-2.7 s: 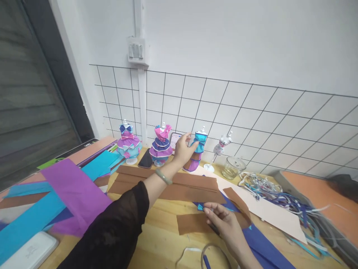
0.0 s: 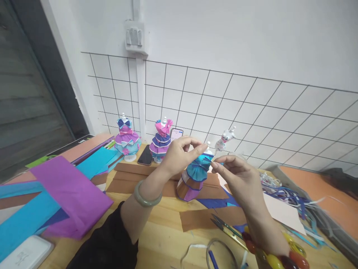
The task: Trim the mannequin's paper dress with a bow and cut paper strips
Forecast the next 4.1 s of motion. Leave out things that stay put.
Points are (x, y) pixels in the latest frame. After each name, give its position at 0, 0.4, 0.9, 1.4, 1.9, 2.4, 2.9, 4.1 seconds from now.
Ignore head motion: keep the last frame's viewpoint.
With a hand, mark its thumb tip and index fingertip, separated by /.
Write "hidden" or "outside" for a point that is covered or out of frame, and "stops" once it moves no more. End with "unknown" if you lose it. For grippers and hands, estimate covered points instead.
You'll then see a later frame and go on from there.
small blue paper bow: (207, 160) (213, 157) (224, 170) (226, 172) (227, 173) (227, 174) (226, 171) (227, 175)
mannequin in teal, brown and purple dress: (195, 176) (200, 187) stops
left hand: (206, 147)/(204, 148) (213, 155)/(214, 156) (224, 166)/(225, 169) (230, 175)/(233, 163) (227, 175)/(234, 160) (228, 177)/(236, 156) (226, 174)/(230, 152) (227, 174)/(225, 149)
right hand: (213, 164)/(216, 163) (213, 161)/(216, 158) (229, 176)/(226, 170) (232, 178)/(228, 173) (234, 179)/(229, 176) (234, 178)/(231, 176) (234, 177)/(230, 172) (230, 179)/(230, 168)

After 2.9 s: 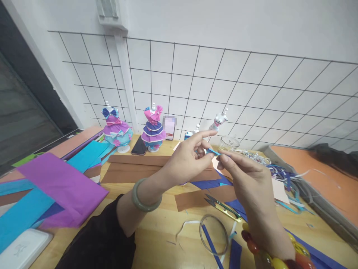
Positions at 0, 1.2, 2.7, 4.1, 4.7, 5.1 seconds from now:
left hand: (214, 155)/(218, 133) (214, 155)/(214, 131) (215, 160)/(209, 122) (211, 153)/(208, 121) (212, 158)/(212, 124) (211, 159)/(214, 125)
right hand: (222, 158)/(218, 153) (218, 160)/(218, 150) (219, 159)/(221, 147) (225, 157)/(223, 145) (220, 159)/(219, 154) (217, 159)/(215, 154)

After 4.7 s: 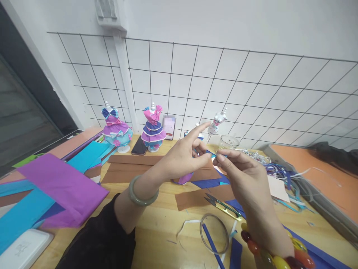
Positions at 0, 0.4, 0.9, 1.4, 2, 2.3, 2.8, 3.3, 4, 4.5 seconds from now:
small blue paper bow: (214, 155) (213, 155) (209, 157) (207, 152) (194, 138) stops
mannequin in teal, brown and purple dress: (188, 169) (188, 169) (188, 169) (185, 158) stops
left hand: (211, 156)/(211, 123) (210, 157)/(213, 124) (192, 132)/(188, 113) (194, 140)/(198, 126) (193, 144)/(199, 128) (193, 145)/(198, 129) (192, 149)/(198, 129) (193, 141)/(198, 129) stops
right hand: (219, 158)/(218, 153) (216, 158)/(214, 153) (210, 160)/(209, 153) (211, 157)/(210, 152) (199, 141)/(198, 138) stops

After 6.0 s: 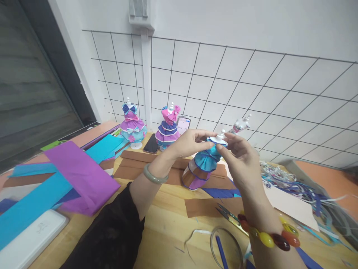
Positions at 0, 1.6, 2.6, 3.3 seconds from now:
pale pink paper sheet: (282, 202) (282, 202) hidden (271, 184)
left hand: (216, 146)/(222, 135) (214, 146)/(217, 125) (215, 146)/(212, 118) (215, 146)/(213, 118)
right hand: (220, 146)/(224, 135) (230, 145)/(228, 138) unknown

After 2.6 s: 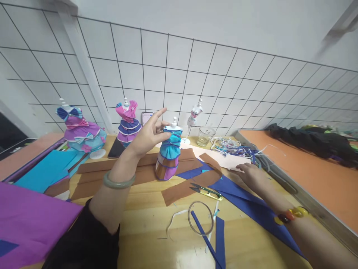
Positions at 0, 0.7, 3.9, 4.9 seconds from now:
left hand: (172, 136)/(167, 109) (172, 135)/(167, 109) (172, 130)/(172, 116) (176, 134)/(174, 118)

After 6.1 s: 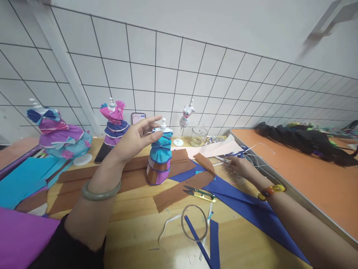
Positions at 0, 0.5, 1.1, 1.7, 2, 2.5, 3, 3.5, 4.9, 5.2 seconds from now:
left hand: (164, 132)/(162, 117) (158, 125)/(161, 117) (150, 119)/(161, 117) (152, 121)/(162, 119) (162, 140)/(165, 121) (161, 139)/(166, 125) (161, 138)/(166, 125) (160, 137)/(164, 124) (162, 137)/(163, 118) (162, 137)/(161, 116)
right hand: (232, 165)/(227, 160) (233, 165)/(229, 160) (230, 151)/(229, 145) (194, 147)/(195, 140) (174, 139)/(178, 131) (169, 138)/(163, 124) (170, 140)/(164, 124) (169, 140)/(165, 120) (226, 156)/(224, 150) (223, 160)/(220, 154)

